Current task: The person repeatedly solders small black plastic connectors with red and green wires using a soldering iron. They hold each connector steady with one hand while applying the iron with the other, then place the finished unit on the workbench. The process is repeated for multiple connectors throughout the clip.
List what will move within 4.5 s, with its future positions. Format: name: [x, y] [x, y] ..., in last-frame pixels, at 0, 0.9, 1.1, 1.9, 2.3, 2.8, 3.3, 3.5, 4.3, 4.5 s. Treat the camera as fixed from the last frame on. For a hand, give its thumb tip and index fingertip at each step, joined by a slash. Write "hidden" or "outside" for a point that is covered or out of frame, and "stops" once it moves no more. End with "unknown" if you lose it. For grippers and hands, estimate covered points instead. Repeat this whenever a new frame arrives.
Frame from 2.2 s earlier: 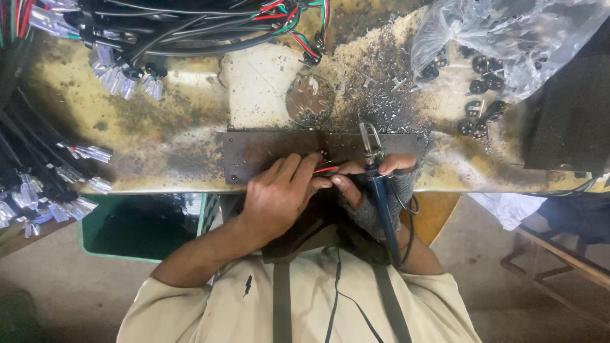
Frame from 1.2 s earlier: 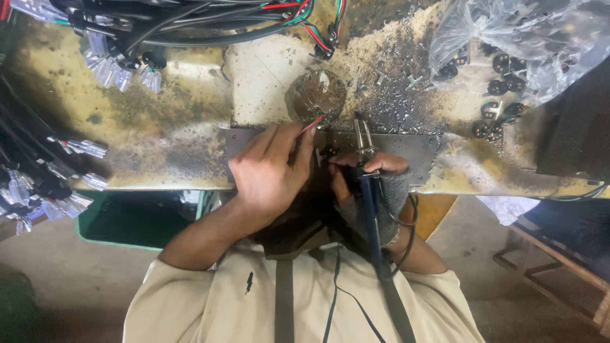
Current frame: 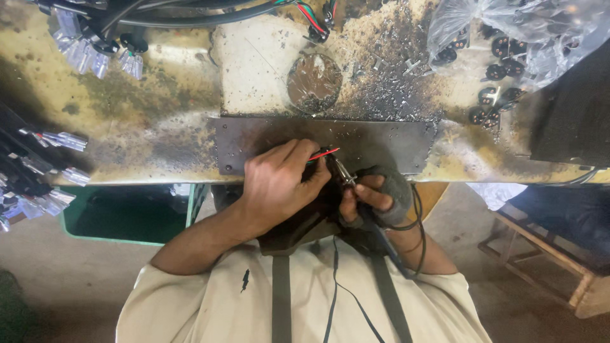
blue-handled soldering iron: [364, 208] [368, 214] [376, 211] [382, 211] [361, 204] [360, 200] [354, 183] [352, 179] stops
black cable with red and green wires: [319, 156] [325, 160] [325, 160] [322, 156] [321, 156] [312, 155] [310, 156] [315, 155] [283, 131] [273, 125]
small round black connector: [324, 150] [324, 150] [324, 150] [324, 150] [324, 150] [330, 150] [335, 151] [332, 148] [308, 143] [306, 138]
left hand: [323, 161]/[314, 152] [324, 167]/[309, 163] [325, 165]/[311, 161] [322, 163]/[311, 156] [322, 163]/[311, 155] [318, 162]/[308, 153] [313, 164]/[313, 149] [310, 157]/[307, 150] [284, 133]/[278, 138] [278, 111]/[269, 118]
right hand: [349, 191]/[363, 189] [362, 192]/[374, 194] [363, 191]/[376, 193] [369, 184]/[377, 186] [344, 191]/[342, 185] [336, 181]/[343, 175] [334, 160]/[333, 160] [325, 161]/[339, 159] [313, 157]/[327, 155] [314, 158]/[340, 152]

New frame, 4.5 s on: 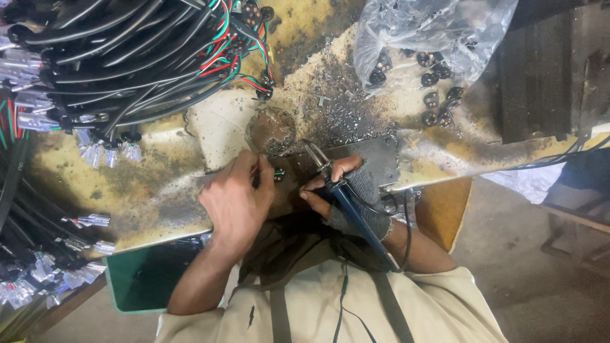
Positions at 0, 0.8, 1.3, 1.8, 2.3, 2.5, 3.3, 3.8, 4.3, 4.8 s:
blue-handled soldering iron: [343, 198] [353, 200] [336, 205] [343, 205] [368, 224] [376, 222] [376, 227] [385, 226] [365, 230] [414, 165]
black cable with red and green wires: [259, 171] [269, 165] [300, 189] [299, 190] [296, 193] stops
small round black connector: [278, 175] [285, 171] [300, 183] [303, 184] stops
left hand: [261, 159]/[254, 166] [275, 159]/[264, 165] [297, 190]/[296, 191] [299, 192]/[292, 189] [304, 192]/[295, 193] stops
right hand: [306, 191]/[326, 181] [312, 191]/[335, 180] [313, 196]/[318, 190] [337, 185]/[325, 189] [346, 210]/[355, 209] [346, 202]/[353, 206] [357, 209]/[364, 208] [356, 211]/[359, 214] [346, 216]/[355, 208] [385, 139]/[396, 134]

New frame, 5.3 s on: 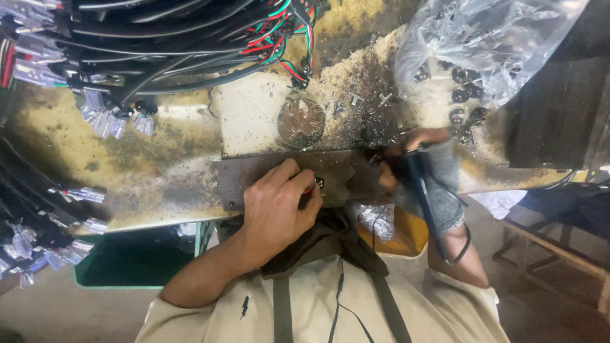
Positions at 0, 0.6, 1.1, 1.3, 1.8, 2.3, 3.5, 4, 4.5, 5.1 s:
blue-handled soldering iron: [419, 181] [380, 205] [372, 205] [392, 169] [368, 196] [372, 189] [353, 191] [362, 188] [373, 188] [370, 198]
black cable with red and green wires: [308, 191] [305, 192] [304, 196] [305, 192] [311, 196] [314, 193] [152, 46] stops
small round black connector: [376, 158] [369, 159] [364, 160] [362, 160] [330, 179] [328, 175] [320, 178] [316, 177] stops
black cable with red and green wires: hidden hidden hidden hidden hidden hidden hidden outside [34, 225] [297, 206]
left hand: [317, 189]/[307, 188] [316, 187]/[306, 187] [315, 185]/[306, 185] [315, 188]/[306, 187] [318, 193]/[312, 187] [317, 194]/[313, 184] [46, 190]/[6, 186] [43, 182]/[29, 200] [141, 269]/[130, 259] [297, 217]/[289, 215]
right hand: [385, 165]/[415, 138] [368, 187]/[360, 158] [366, 193]/[360, 161] [358, 167]/[383, 131] [331, 188]/[363, 170] [330, 176]/[371, 158] [317, 181]/[336, 176] [323, 179]/[358, 164] [352, 175]/[371, 161] [333, 186]/[357, 175]

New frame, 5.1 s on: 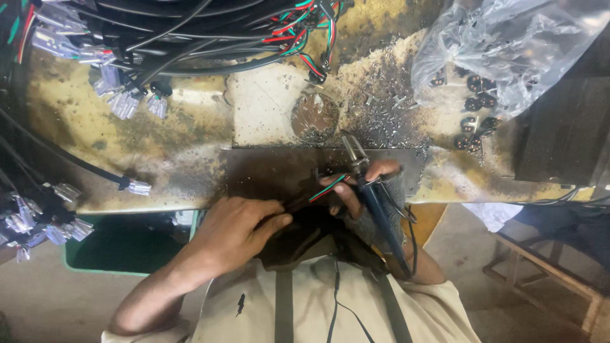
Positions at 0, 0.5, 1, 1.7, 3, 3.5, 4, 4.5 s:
blue-handled soldering iron: [374, 200] [381, 188] [381, 197] [378, 198] [382, 222] [366, 235] stops
black cable with red and green wires: [300, 202] [323, 199] [326, 191] [308, 184] [312, 190] [316, 195] [316, 193] [314, 189]
left hand: [301, 213]/[292, 211] [320, 203]/[311, 196] [320, 200]/[319, 183] [319, 186]/[316, 176] [317, 192]/[310, 188] [319, 198]/[309, 195] [318, 193]/[307, 194] [319, 192]/[304, 194]
right hand: [337, 185]/[362, 175] [338, 188]/[372, 160] [339, 188]/[344, 186] [336, 188]/[351, 184] [360, 206]/[375, 198] [353, 216]/[363, 216] stops

